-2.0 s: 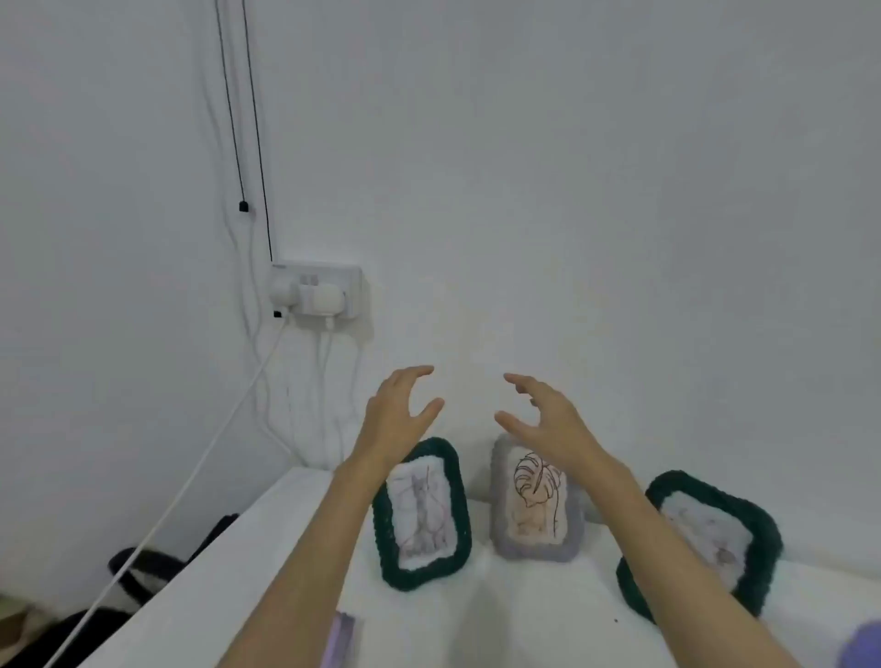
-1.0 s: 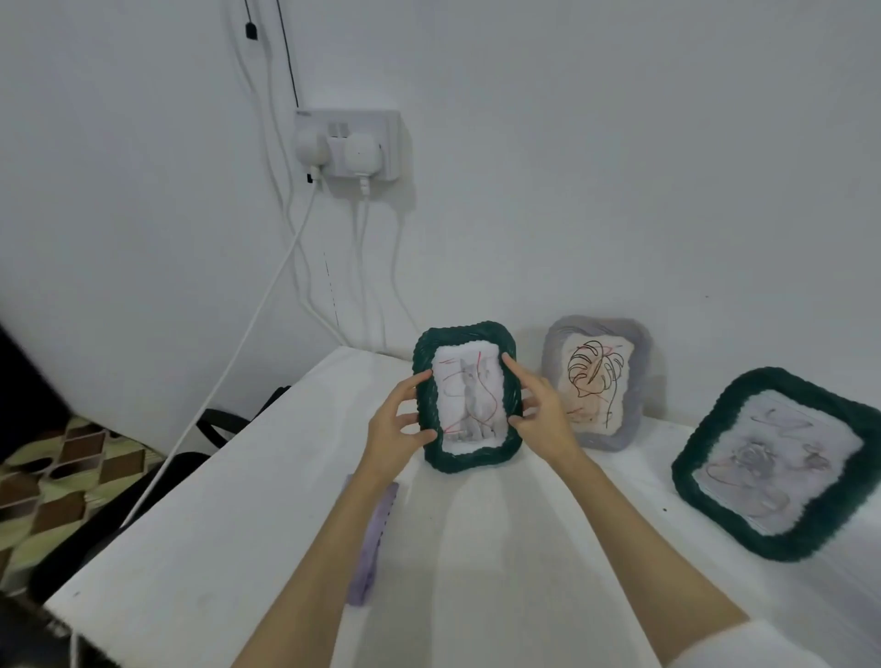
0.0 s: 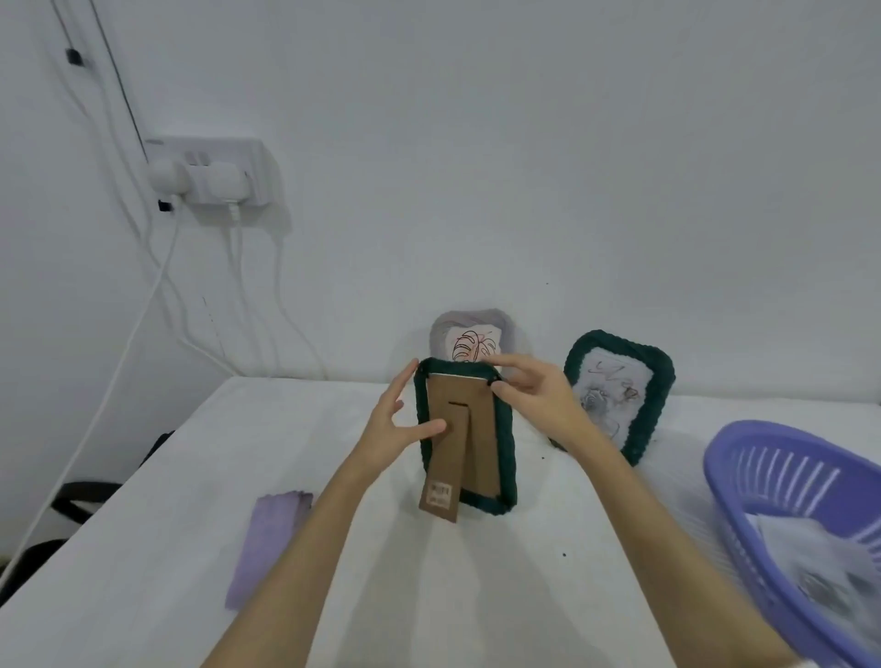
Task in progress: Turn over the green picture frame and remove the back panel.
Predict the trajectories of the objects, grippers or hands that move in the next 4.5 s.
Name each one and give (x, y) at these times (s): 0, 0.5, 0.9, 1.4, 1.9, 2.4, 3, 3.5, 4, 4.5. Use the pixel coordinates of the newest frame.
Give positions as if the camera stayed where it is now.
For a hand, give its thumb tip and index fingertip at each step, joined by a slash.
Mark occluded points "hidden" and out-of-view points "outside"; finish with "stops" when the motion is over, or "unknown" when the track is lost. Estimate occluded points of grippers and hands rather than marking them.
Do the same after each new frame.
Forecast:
green picture frame: (467, 435) (503, 537) (504, 550) (507, 548) (506, 547) (505, 550) (506, 552) stops
brown cardboard back panel: (463, 437) (501, 536) (503, 547) (504, 547) (503, 544) (503, 545) (504, 545) (504, 547) (506, 535) (477, 518)
left hand: (448, 417)/(420, 358) (495, 508)/(465, 439) (489, 517)/(461, 479) (483, 518)/(464, 481) (483, 520)/(465, 472) (485, 642)/(468, 586) (482, 638)/(474, 609) (501, 611)/(480, 563) (517, 604)/(489, 547) (474, 589)/(447, 500)
right hand: (492, 384)/(478, 358) (514, 492)/(530, 442) (517, 503)/(530, 469) (519, 506)/(526, 492) (518, 508)/(525, 475) (528, 649)/(544, 596) (532, 648)/(546, 610) (534, 611)/(547, 576) (522, 610)/(523, 560) (537, 548)/(541, 510)

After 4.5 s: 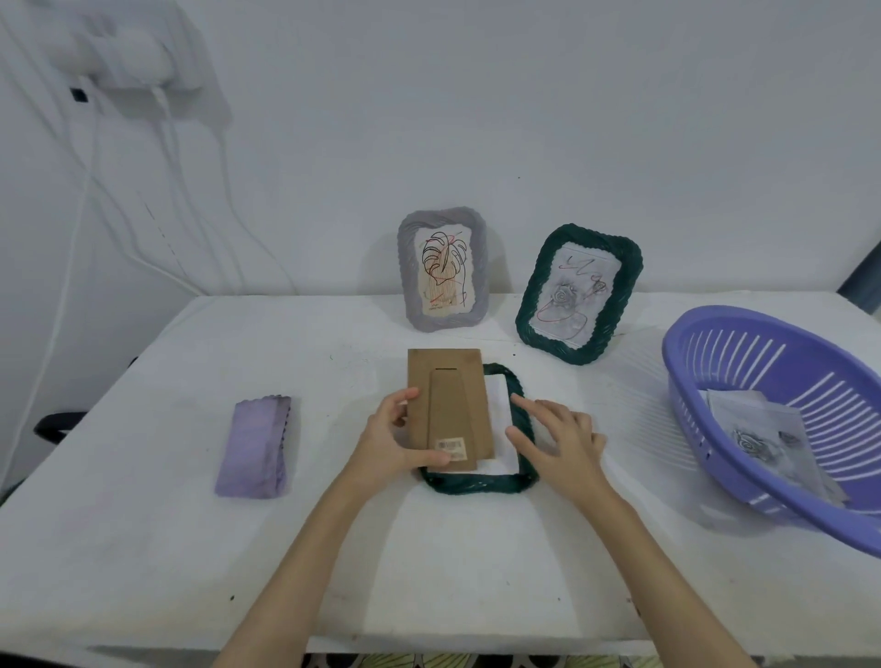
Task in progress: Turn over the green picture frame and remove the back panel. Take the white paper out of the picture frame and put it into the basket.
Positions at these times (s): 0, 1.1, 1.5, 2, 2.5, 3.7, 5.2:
brown cardboard back panel: (449, 406) (368, 427) stops
white paper sheet: (497, 427) (477, 423) (477, 423) (503, 385) (613, 409) hidden (665, 425)
gray flower picture: (765, 443) (765, 443) (765, 443) (765, 443) (765, 443) (765, 443) (719, 329)
left hand: (447, 463)/(420, 392) (453, 459)/(437, 397) (451, 461)/(439, 400) (489, 404)/(470, 352) (593, 426)/(589, 368) (688, 358)/(671, 327) (705, 308)/(688, 297)
right hand: (504, 426)/(508, 395) (494, 411)/(510, 384) (499, 408)/(511, 385) (539, 373)/(523, 353) (697, 419)/(701, 384) (761, 392)/(766, 357) (774, 292)/(726, 310)

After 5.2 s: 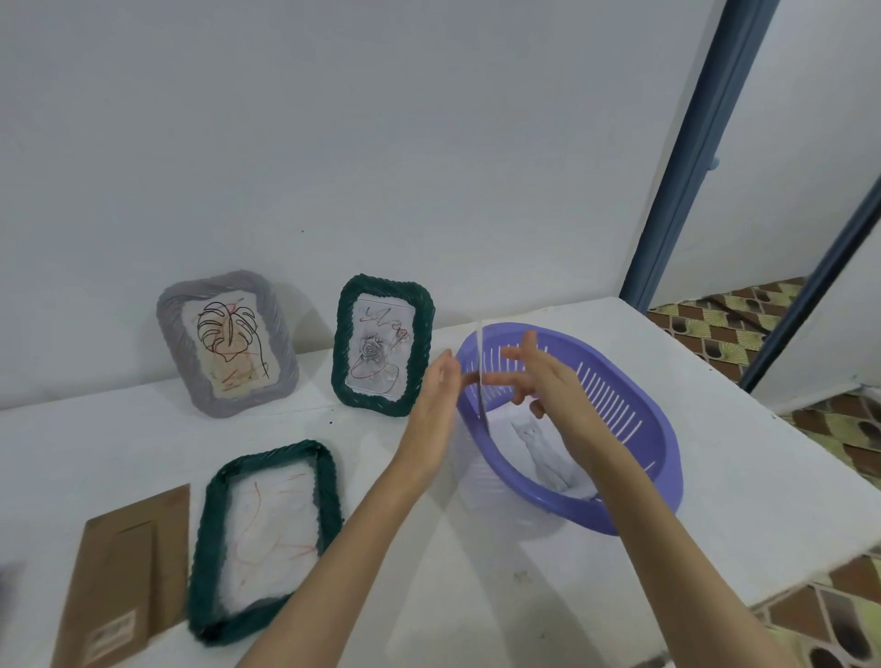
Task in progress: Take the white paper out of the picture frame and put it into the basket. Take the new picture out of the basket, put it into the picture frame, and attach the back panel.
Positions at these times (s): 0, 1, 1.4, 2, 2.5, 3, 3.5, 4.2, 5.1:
green picture frame: (266, 540) (266, 540) (266, 540) (267, 537) (274, 535) (286, 528) (256, 549) stops
brown cardboard back panel: (127, 578) (127, 578) (127, 578) (127, 578) (127, 578) (132, 575) (159, 481) (261, 518) (265, 528)
gray flower picture: (482, 377) (258, 509) (266, 524) (269, 532) (272, 531) (284, 525) (240, 571) hidden hidden
left hand: (461, 361)/(462, 344) (229, 540)/(224, 483) (241, 567)/(234, 497) (244, 586)/(238, 502) (256, 550)/(242, 484) (161, 538)/(104, 549) (185, 449)/(134, 447) (235, 559)/(246, 476) (236, 566)/(245, 484)
right hand: (521, 333)/(496, 351) (294, 520)/(282, 467) (298, 547)/(287, 487) (285, 549)/(292, 487) (308, 476)/(316, 438) (304, 495)/(314, 459) (220, 501)/(214, 442) (301, 556)/(290, 492) (298, 560)/(291, 495)

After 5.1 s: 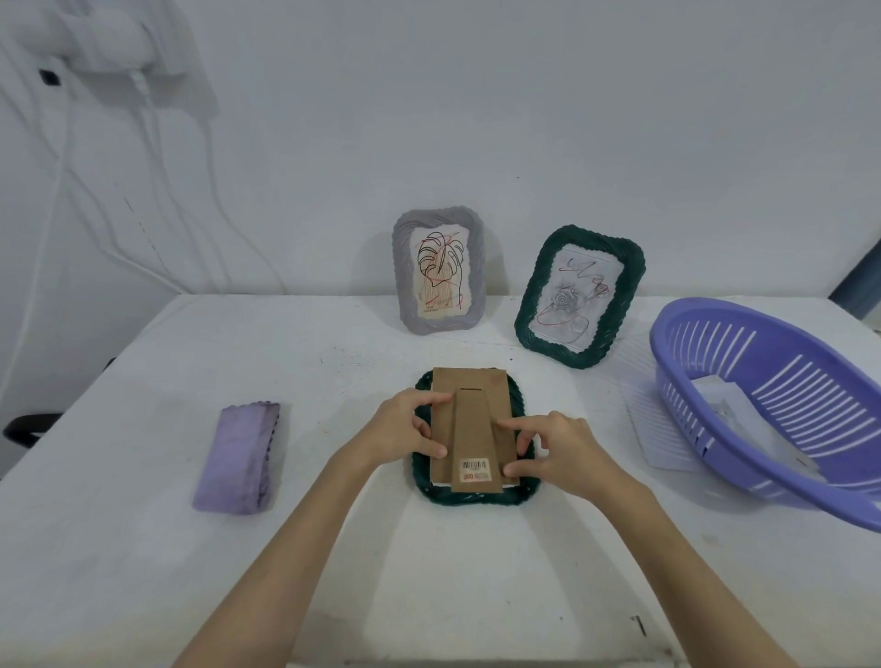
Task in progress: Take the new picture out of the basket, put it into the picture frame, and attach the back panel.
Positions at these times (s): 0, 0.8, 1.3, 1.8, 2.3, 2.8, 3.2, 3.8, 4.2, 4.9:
left hand: (446, 452)/(452, 390) (447, 459)/(446, 402) (462, 435)/(449, 405) (477, 448)/(458, 391) (477, 447)/(458, 391) (440, 391)/(427, 371) (443, 397)/(440, 381) (494, 454)/(474, 406) (491, 455)/(472, 406) (462, 434)/(460, 412)
right hand: (498, 462)/(491, 408) (501, 465)/(494, 416) (501, 468)/(494, 420) (499, 446)/(495, 430) (493, 396)/(495, 375) (494, 395)/(490, 377) (494, 394)/(489, 379) (509, 445)/(504, 424) (510, 490)/(502, 460) (486, 487)/(478, 444)

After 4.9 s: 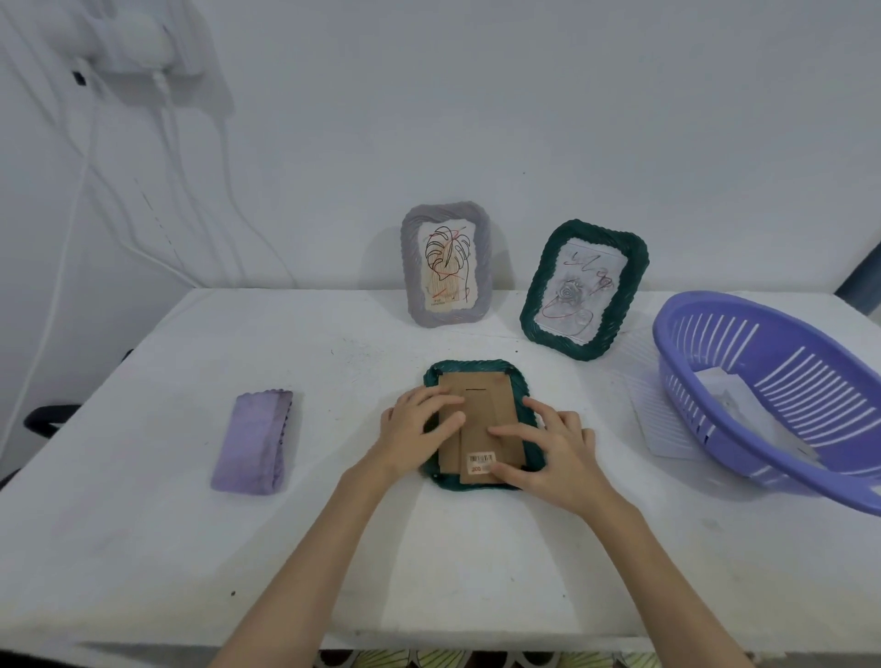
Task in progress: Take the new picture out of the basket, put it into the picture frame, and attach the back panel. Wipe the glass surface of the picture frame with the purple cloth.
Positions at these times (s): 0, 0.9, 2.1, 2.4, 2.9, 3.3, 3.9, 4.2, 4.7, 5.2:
green picture frame: (480, 424) (479, 424) (495, 391) (469, 402) (462, 430) stops
gray flower picture: hidden hidden (489, 391) (468, 397) (461, 423) (460, 428) (460, 426) (463, 460) (443, 427) (441, 424)
folded purple cloth: (253, 441) (253, 441) (253, 441) (253, 441) (253, 441) (253, 441) (307, 416) (455, 390) (473, 422) (460, 390)
left hand: (469, 421)/(466, 400) (454, 459)/(444, 409) (465, 350)/(438, 317) (455, 416)/(434, 345) (450, 436)/(425, 374) (398, 403)/(385, 375) (308, 409)/(321, 375) (448, 391)/(451, 348) (447, 453)/(415, 389) (439, 499)/(415, 390)
right hand: (491, 470)/(484, 431) (484, 469)/(488, 420) (491, 320)/(489, 308) (497, 364)/(495, 328) (485, 414)/(490, 359) (488, 418)/(487, 369) (485, 418)/(486, 369) (465, 386)/(472, 328) (461, 407)/(484, 381) (462, 411)/(474, 388)

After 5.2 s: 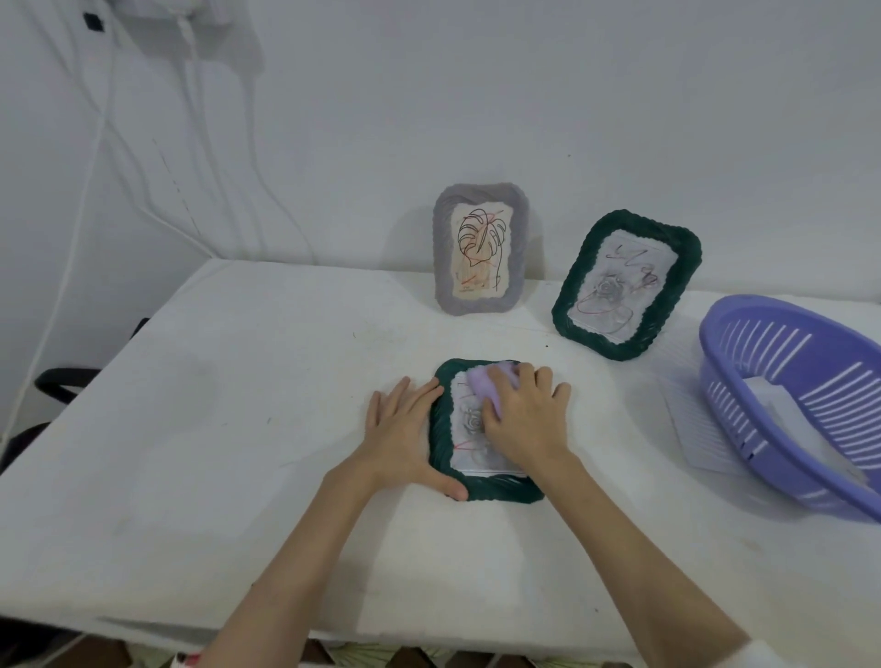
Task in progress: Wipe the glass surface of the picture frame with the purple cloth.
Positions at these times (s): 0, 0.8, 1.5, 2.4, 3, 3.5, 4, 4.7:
gray flower picture: (475, 423) (470, 427) (482, 423) (486, 427) (479, 426) (487, 423) (486, 401) (485, 426)
folded purple cloth: (491, 386) (466, 389) (483, 459) (525, 431) (496, 431) (507, 388) (459, 434) (480, 384)
right hand: (490, 406)/(503, 383) (483, 415)/(473, 398) (488, 462)/(481, 468) (531, 437)/(519, 421) (500, 436)/(488, 436) (516, 390)/(506, 388) (463, 433)/(453, 433) (495, 388)/(475, 377)

